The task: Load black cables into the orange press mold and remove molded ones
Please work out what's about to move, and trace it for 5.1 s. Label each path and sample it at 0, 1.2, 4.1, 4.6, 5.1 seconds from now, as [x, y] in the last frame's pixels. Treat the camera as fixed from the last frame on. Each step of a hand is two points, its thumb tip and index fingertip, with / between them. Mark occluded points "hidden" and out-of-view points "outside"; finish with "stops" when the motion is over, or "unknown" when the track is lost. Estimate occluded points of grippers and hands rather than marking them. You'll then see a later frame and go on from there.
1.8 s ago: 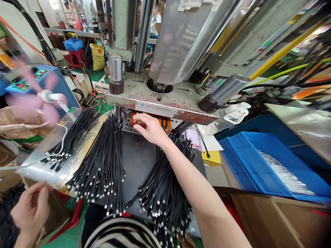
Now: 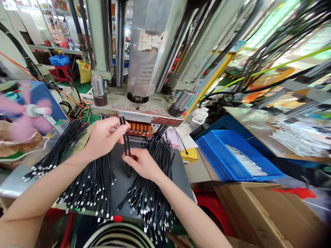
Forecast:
black flat cable: [125, 143] [120, 165] stops
black flat cable: [128, 143] [121, 161] stops
left hand: [126, 125]/[126, 130] [105, 138]/[105, 138] unknown
right hand: [124, 157]/[124, 161] [144, 159]/[141, 158] unknown

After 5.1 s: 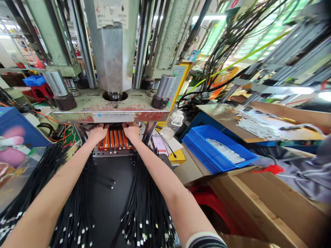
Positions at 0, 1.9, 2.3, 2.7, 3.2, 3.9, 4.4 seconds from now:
black flat cable: [103, 184] [103, 184] [90, 176] [83, 182] [104, 127] [103, 134] [102, 143]
black flat cable: [105, 178] [105, 178] [93, 174] [86, 180] [106, 124] [106, 134] [106, 143]
bunch of molded black cables: [116, 136] outside [38, 178] [41, 176] hidden hidden hidden
right hand: [124, 124]/[125, 125] [121, 177]/[119, 175] [98, 174]/[98, 178] [90, 190]/[93, 191] [104, 131]/[106, 136] [107, 132]/[108, 133] [108, 137]/[111, 136]

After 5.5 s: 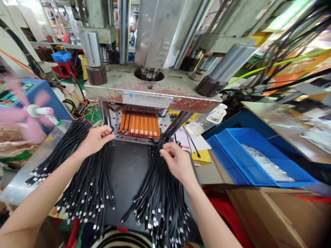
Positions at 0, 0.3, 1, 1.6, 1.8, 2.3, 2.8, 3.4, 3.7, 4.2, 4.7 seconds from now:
black flat cable: [105, 155] [129, 156] [135, 118] [134, 124] [132, 124] [134, 120] stops
black flat cable: [158, 162] [143, 158] [138, 118] [138, 124] [136, 125] [138, 120] stops
black flat cable: hidden hidden hidden hidden hidden [102, 150] [111, 144] [162, 122] [152, 120] [144, 118] [142, 126]
black flat cable: hidden hidden hidden hidden hidden [175, 169] [158, 158] [166, 122] [155, 120] [148, 118] [146, 126]
left hand: [114, 135]/[110, 137] [140, 134]/[136, 142] [138, 115]/[138, 104] [136, 122]/[138, 117] unknown
right hand: [161, 150]/[162, 149] [138, 146]/[139, 148] [135, 116]/[136, 119] [139, 117]/[139, 117] [135, 120]/[137, 121] [176, 161]/[179, 167] [150, 146]/[148, 150] [149, 138]/[147, 143] [142, 129]/[143, 132] [145, 119]/[143, 117] [146, 122]/[149, 122]

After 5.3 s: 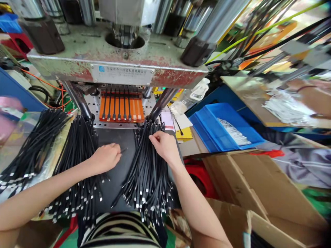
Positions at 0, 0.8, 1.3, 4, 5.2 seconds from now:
black flat cable: [115, 157] [132, 109] [145, 90] [134, 100] [134, 100]
black flat cable: [154, 152] [136, 109] [148, 91] [139, 101] [139, 101]
left hand: [119, 153]/[118, 155] [144, 95]/[141, 101] [132, 125]/[139, 118] [52, 221]/[47, 233] [89, 110]/[93, 109]
right hand: [150, 137]/[151, 141] [128, 139]/[128, 140] [135, 103]/[135, 106] [160, 213]/[164, 214] [176, 213]/[175, 208]

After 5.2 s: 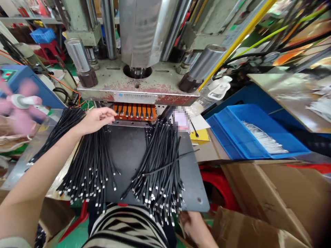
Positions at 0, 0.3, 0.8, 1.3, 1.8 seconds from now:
black flat cable: hidden hidden [103, 150] [113, 140] [124, 146]
black flat cable: [170, 164] [170, 164] [167, 162] [180, 151] [140, 141]
left hand: [114, 121]/[116, 119] [113, 136]/[106, 134] [103, 129]/[102, 130] [114, 117]/[111, 115] [134, 111]/[139, 115]
right hand: [184, 209]/[184, 206] [208, 171]/[203, 173] [181, 148]/[180, 155] [172, 145]/[172, 148] [138, 135]/[132, 132]

